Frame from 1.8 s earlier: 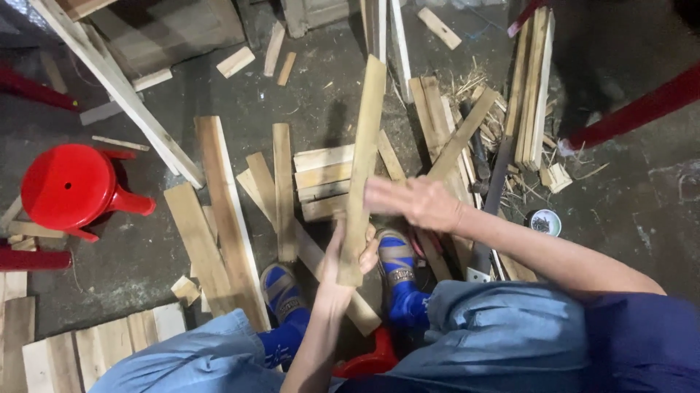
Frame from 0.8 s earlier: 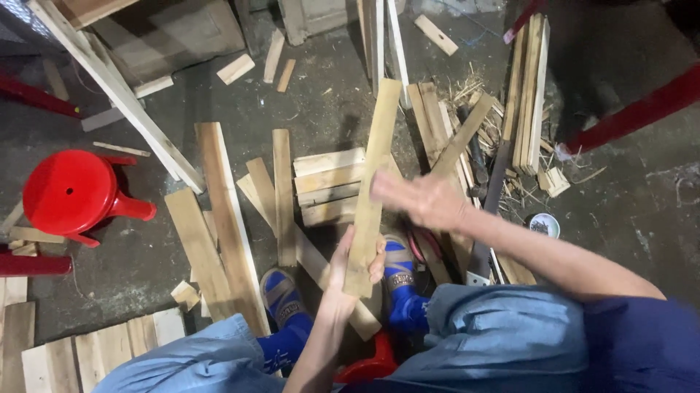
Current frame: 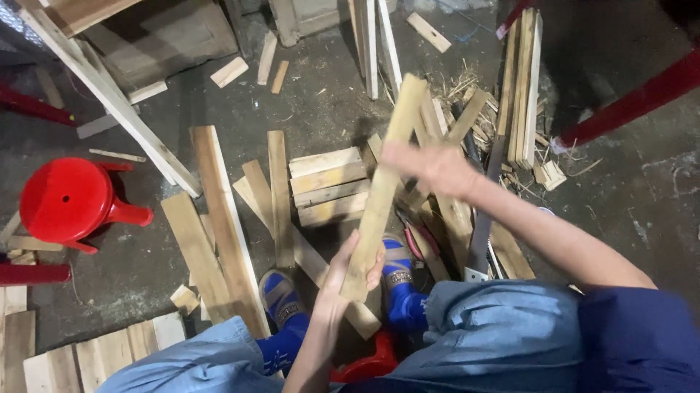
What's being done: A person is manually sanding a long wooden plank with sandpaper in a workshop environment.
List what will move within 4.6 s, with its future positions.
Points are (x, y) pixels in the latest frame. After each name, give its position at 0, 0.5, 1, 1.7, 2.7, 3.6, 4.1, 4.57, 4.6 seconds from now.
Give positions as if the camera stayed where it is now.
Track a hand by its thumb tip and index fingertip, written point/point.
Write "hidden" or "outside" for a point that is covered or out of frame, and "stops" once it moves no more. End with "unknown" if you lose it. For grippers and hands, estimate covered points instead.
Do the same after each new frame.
long light wooden plank: (382, 189) (398, 189) (407, 201) (394, 193) (383, 189) (389, 193) (380, 190) (376, 177) (375, 174)
small reddish-brown sandpaper piece: (390, 155) (430, 110) (444, 93) (424, 120) (406, 144) (433, 108) (402, 145) (448, 102) (436, 106)
left hand: (357, 230)/(383, 258) (368, 238)/(388, 267) (374, 244)/(391, 269) (366, 242)/(384, 268) (352, 240)/(377, 250) (353, 241)/(379, 250) (350, 241)/(376, 256) (368, 236)/(374, 218) (369, 235)/(374, 217)
right hand: (412, 167)/(382, 157) (445, 125)/(422, 105) (459, 118)/(436, 86) (443, 128)/(422, 99) (428, 146)/(407, 125) (443, 122)/(425, 99) (423, 145)/(405, 123) (446, 110)/(445, 98) (437, 115)/(433, 100)

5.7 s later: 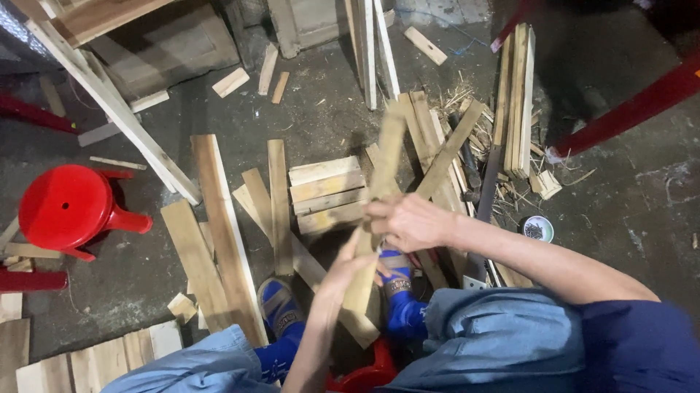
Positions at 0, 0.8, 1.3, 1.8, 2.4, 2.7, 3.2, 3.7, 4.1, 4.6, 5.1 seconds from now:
long light wooden plank: (375, 210) (357, 195) (370, 200) (371, 202) (384, 207) (381, 208) (396, 214) (382, 211) (369, 209) (371, 219) (376, 220)
small reddish-brown sandpaper piece: (377, 216) (359, 226) (378, 177) (382, 174) (415, 150) (412, 144) (438, 117) (410, 141) (397, 140) (404, 141) (415, 126)
left hand: (380, 256)/(365, 219) (363, 246)/(358, 211) (368, 254)/(370, 221) (369, 262)/(369, 224) (378, 265)/(371, 225) (378, 266)/(371, 225) (385, 273)/(379, 230) (375, 266)/(366, 227) (364, 263)/(357, 226) (362, 274)/(372, 239) (366, 276)/(376, 241)
right hand: (388, 237)/(383, 235) (375, 239)/(355, 225) (391, 195)/(377, 184) (401, 184)/(382, 165) (428, 150)/(415, 135) (428, 148)/(415, 131) (450, 137)/(435, 110) (432, 152)/(409, 129) (410, 148)/(395, 136) (410, 138)/(402, 132) (424, 130)/(417, 121)

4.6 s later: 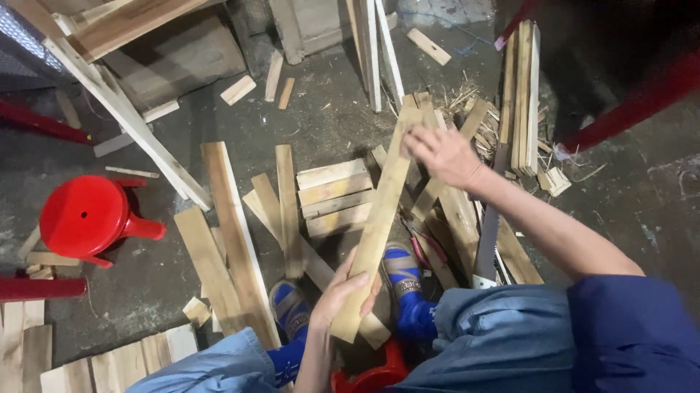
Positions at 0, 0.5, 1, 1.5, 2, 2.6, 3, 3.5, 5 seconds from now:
small reddish-brown sandpaper piece: (409, 143) (420, 127) (425, 118) (431, 118) (424, 129) (423, 127) (428, 123) (416, 140) (377, 203)
left hand: (371, 276)/(380, 241) (375, 277)/(385, 243) (378, 279)/(388, 260) (377, 280)/(384, 243) (378, 280)/(381, 242) (382, 280)/(381, 239) (379, 280)/(380, 240) (376, 279)/(376, 239) (374, 262)/(368, 227)
right hand: (415, 139)/(407, 134) (429, 131)/(422, 122) (423, 125)/(426, 113) (441, 122)/(430, 114) (427, 132)/(423, 125) (436, 139)/(423, 122) (426, 136)/(419, 121) (428, 141)/(416, 129) (388, 221)/(375, 199)

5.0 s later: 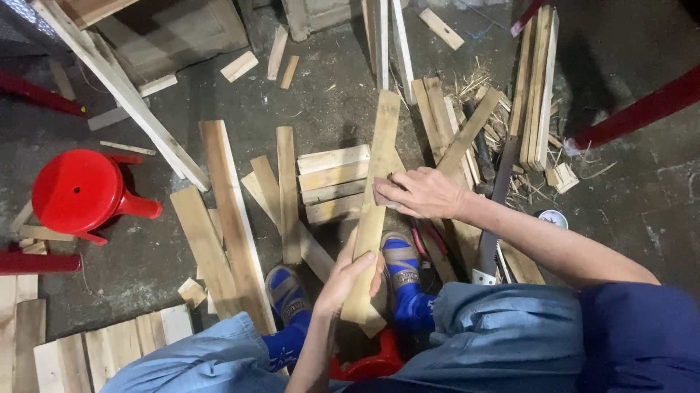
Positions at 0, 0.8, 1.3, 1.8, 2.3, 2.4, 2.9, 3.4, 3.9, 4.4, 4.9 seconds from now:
small reddish-brown sandpaper piece: (382, 192) (395, 176) (389, 183) (378, 190) (378, 187) (376, 186) (386, 166) (385, 168) (383, 167) (379, 177) (402, 148)
right hand: (392, 211)/(380, 188) (398, 179)/(403, 173) (400, 192)/(397, 179) (384, 198)/(388, 186) (385, 193)/(386, 187) (382, 192)/(384, 186) (390, 163)/(388, 150) (394, 166)/(391, 163) (388, 177)/(384, 159) (385, 185)/(382, 183) (408, 157)/(407, 155)

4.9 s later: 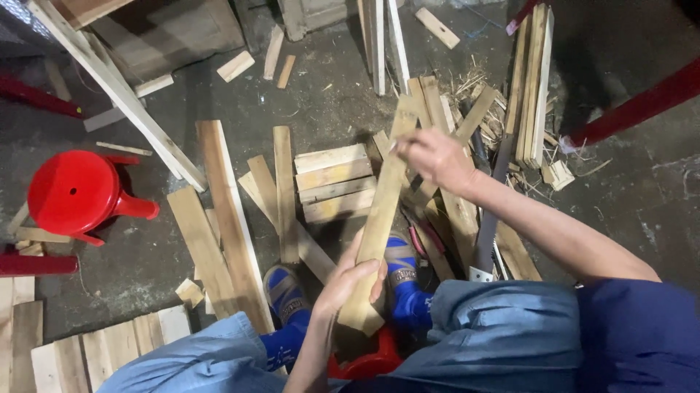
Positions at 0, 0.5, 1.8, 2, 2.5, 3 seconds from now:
long light wooden plank: (381, 213) (379, 211) (382, 214) (384, 216) (382, 214) (394, 218)
small reddish-brown sandpaper piece: (398, 147) (390, 163) (397, 154) (407, 131) (407, 144) (438, 112)
left hand: (382, 260)/(377, 218) (379, 261)/(375, 219) (378, 265)/(378, 222) (379, 267)/(380, 224) (378, 265)/(378, 222) (389, 274)/(387, 225)
right hand: (405, 156)/(403, 154) (389, 186)/(386, 185) (399, 166)/(395, 164) (411, 149)/(410, 147) (411, 158)/(408, 153) (444, 109)/(442, 114)

